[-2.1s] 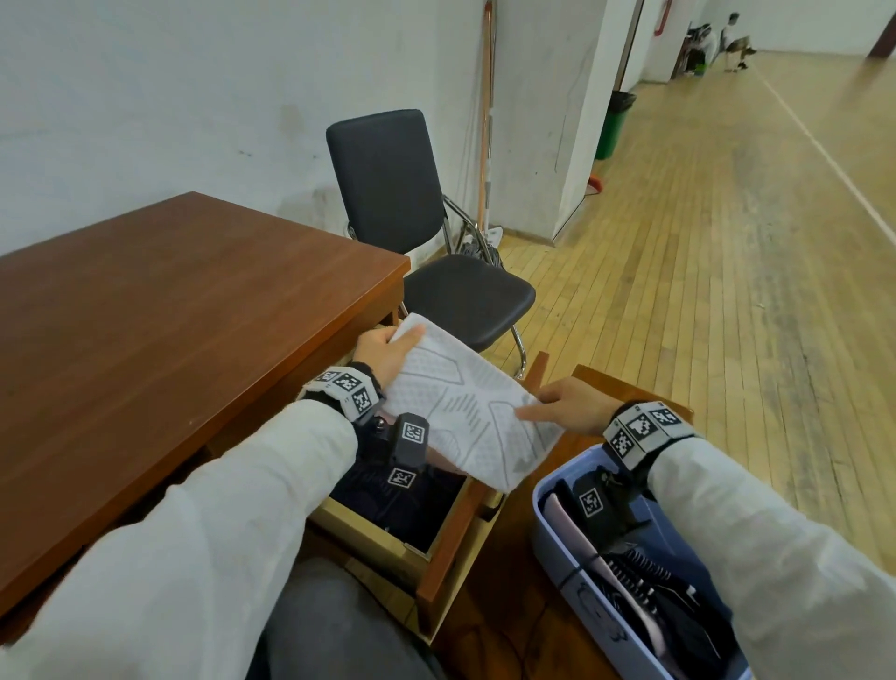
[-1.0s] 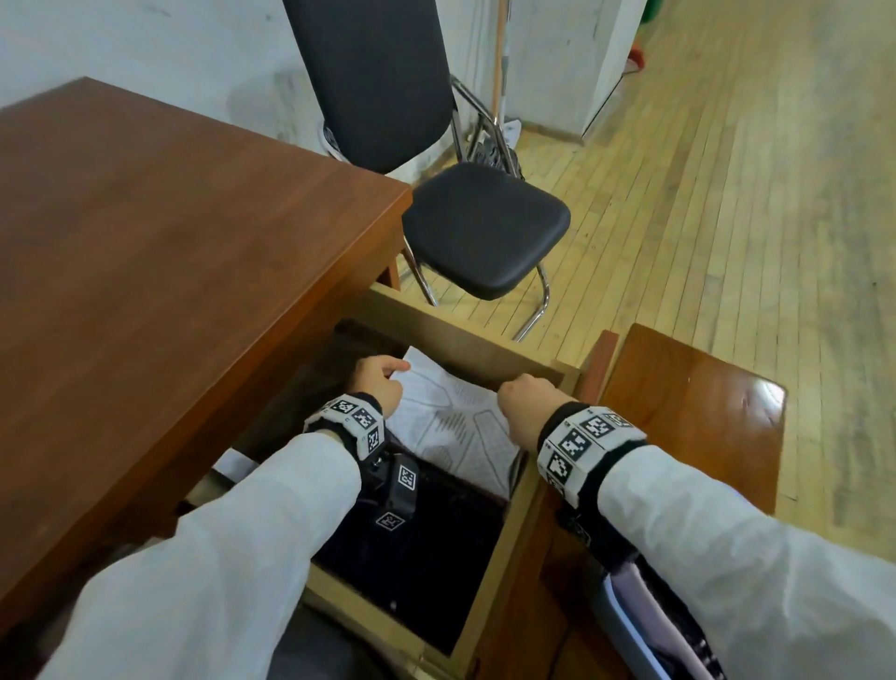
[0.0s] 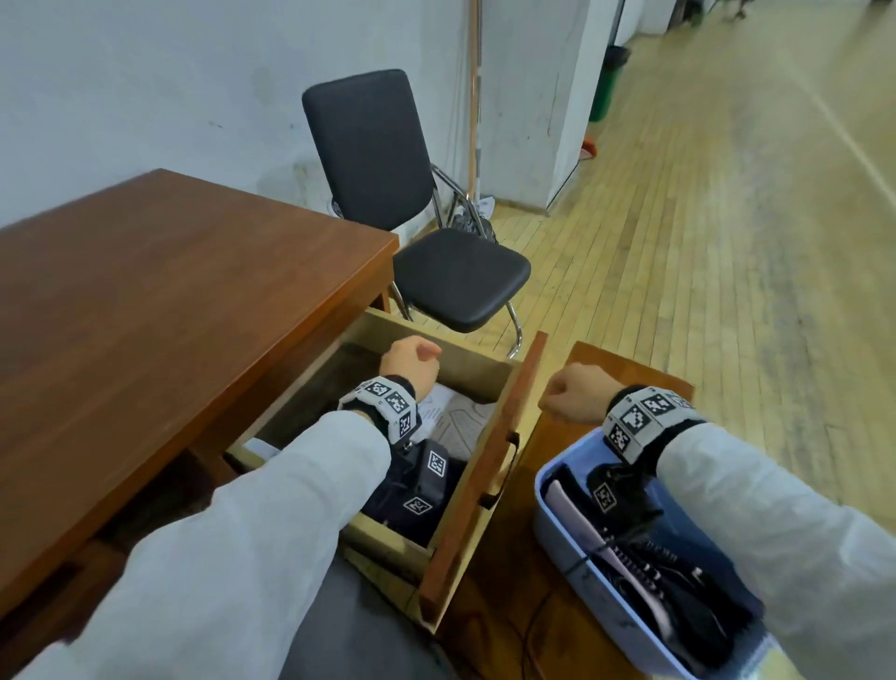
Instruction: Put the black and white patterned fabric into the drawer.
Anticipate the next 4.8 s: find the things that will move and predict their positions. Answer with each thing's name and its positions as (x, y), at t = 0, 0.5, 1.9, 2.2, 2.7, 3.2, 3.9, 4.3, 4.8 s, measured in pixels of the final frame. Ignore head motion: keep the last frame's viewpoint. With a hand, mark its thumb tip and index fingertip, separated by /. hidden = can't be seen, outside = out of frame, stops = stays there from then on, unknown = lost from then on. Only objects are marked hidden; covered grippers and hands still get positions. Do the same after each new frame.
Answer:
black fabric with white lines: hidden (613, 531) (467, 363) (445, 384) (426, 400) (429, 416) (426, 411) (397, 398) (397, 398)
left hand: (432, 360)/(441, 352) (451, 365)/(461, 359) (415, 284)/(415, 300) (384, 335)/(380, 342) (374, 359)/(373, 352) (377, 376)/(377, 369) (374, 361)/(382, 352) (496, 358)/(499, 351) (539, 393)/(545, 387)
right hand: (538, 399)/(546, 410) (601, 499)/(616, 505) (524, 396)/(526, 389) (499, 371)/(506, 370) (465, 378)/(462, 382) (465, 397)/(471, 404) (466, 371)/(457, 378) (570, 424)/(583, 437) (591, 514)/(593, 505)

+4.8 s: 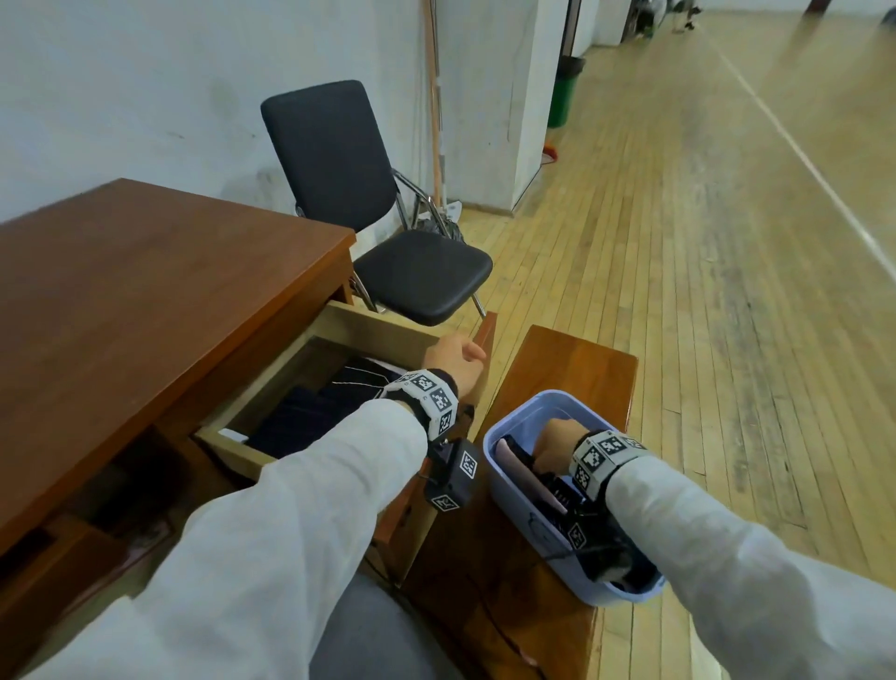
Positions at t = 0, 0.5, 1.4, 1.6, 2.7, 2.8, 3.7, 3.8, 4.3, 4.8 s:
black fabric with white lines: (557, 489) (564, 440) (428, 352) (401, 355) (389, 385) (390, 386) (351, 377) stops
black fabric with dotted pattern: hidden hidden (618, 564) (618, 564) (618, 564) (618, 564) (618, 564) (618, 564) (530, 460) (536, 395)
left hand: (480, 359)/(486, 354) (508, 374)/(500, 361) (367, 314)/(363, 307) (344, 319)/(350, 309) (339, 375)/(349, 369) (342, 374)/(348, 370) (443, 340)/(451, 333) (451, 346)/(460, 339) (475, 361)/(481, 353) (523, 355)/(498, 348)
right hand: (534, 467)/(538, 461) (569, 391)/(574, 407) (486, 349)/(491, 346) (451, 338)/(455, 333) (438, 379)/(439, 380) (439, 379)/(438, 378) (508, 388)/(510, 394) (519, 428)/(530, 439) (540, 456)/(542, 458) (543, 349)/(532, 355)

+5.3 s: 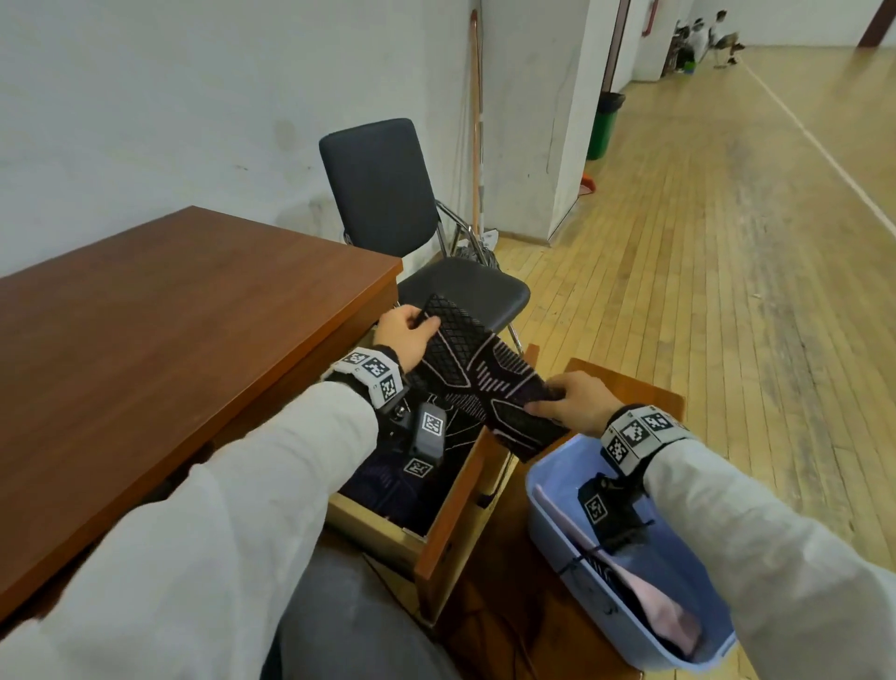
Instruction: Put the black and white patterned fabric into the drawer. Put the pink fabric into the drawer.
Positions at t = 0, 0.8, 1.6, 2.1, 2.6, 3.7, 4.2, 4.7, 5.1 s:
black fabric with dotted pattern: (484, 377) (424, 404) (423, 399) (419, 390) (419, 390) (419, 390) (419, 390) (419, 390) hidden
pink fabric: (630, 582) (630, 582) (630, 582) (630, 582) (630, 582) (545, 415) (473, 380) (425, 384) (423, 398)
left hand: (435, 319)/(432, 324) (376, 375)/(391, 367) (376, 391)/(386, 382) (419, 359)/(434, 351) (503, 383)/(516, 375) (530, 366)/(511, 380) (415, 335)/(412, 346) (375, 364)/(385, 360) (373, 394)/(389, 380)
right hand: (527, 404)/(534, 404) (464, 387)/(458, 386) (465, 404)/(474, 406) (496, 364)/(496, 375) (560, 522)/(586, 535) (557, 373)/(556, 390) (529, 391)/(536, 398) (470, 370)/(462, 369) (464, 397)/(458, 400)

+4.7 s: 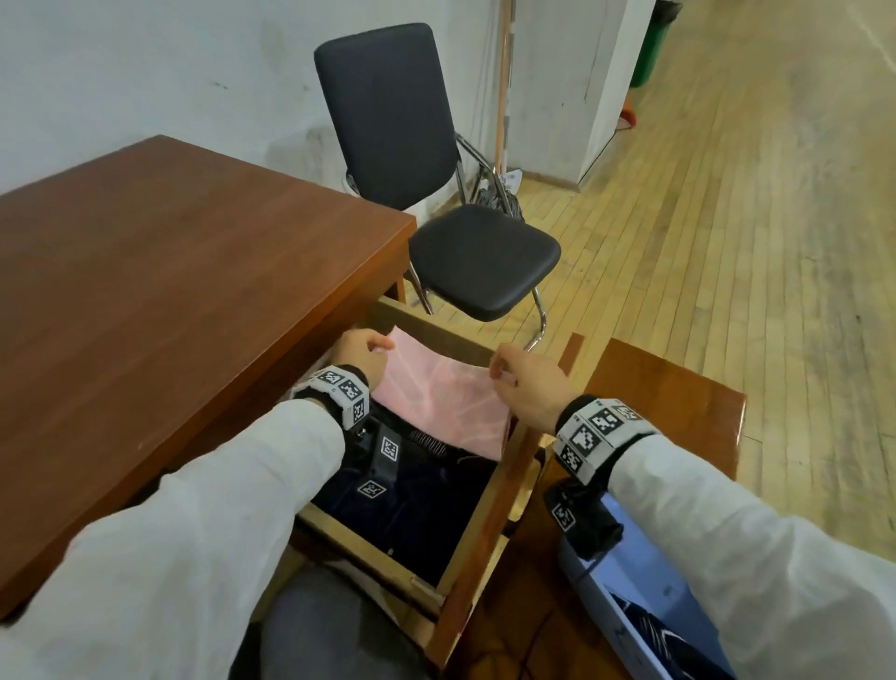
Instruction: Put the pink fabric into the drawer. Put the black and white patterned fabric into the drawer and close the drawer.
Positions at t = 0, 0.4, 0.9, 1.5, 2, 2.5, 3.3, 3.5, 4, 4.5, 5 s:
pink fabric: (442, 395) (439, 405) (441, 408) (426, 448) (426, 448) (426, 448) (426, 448) (426, 448) (426, 448) (426, 448) hidden
black fabric with white lines: (672, 645) (672, 645) (672, 645) (672, 645) (672, 645) (656, 607) (646, 491) (598, 462) (469, 388) (437, 403) (436, 406)
left hand: (380, 353)/(393, 346) (378, 384)/(397, 365) (381, 391)/(391, 370) (414, 372)/(426, 360) (540, 389)/(549, 375) (547, 410)/(554, 396) (587, 432)/(583, 437) (538, 368)/(541, 395) (404, 325)/(395, 339) (392, 376)/(389, 366) (374, 389)/(372, 376)
right hand: (500, 373)/(489, 369) (488, 398)/(480, 400) (488, 405)/(494, 406) (516, 389)/(515, 405) (632, 587)/(652, 592) (659, 570)/(688, 590) (647, 418)/(645, 426) (592, 404)/(584, 443) (523, 383)/(535, 389) (485, 390)/(492, 388) (496, 396)/(499, 386)

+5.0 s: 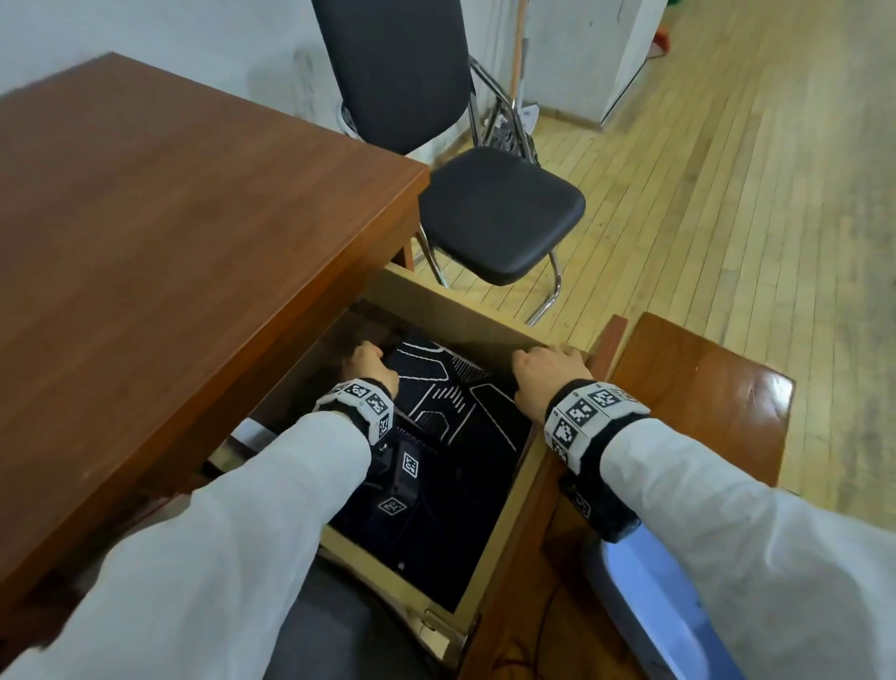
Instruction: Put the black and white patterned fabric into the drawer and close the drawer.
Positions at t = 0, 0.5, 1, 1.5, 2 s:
black fabric with white lines: (451, 397) (436, 418) (436, 418) (436, 418) hidden
wooden drawer: (416, 456) (416, 456) (394, 453) (370, 377) (340, 357)
left hand: (379, 371)/(377, 355) (390, 365)/(396, 347) (337, 373)/(350, 359) (325, 391)/(341, 409) (298, 385)/(312, 389)
right hand: (520, 386)/(523, 372) (552, 383)/(594, 338) (496, 368)/(571, 355) (361, 310)/(399, 318) (326, 293)/(369, 304)

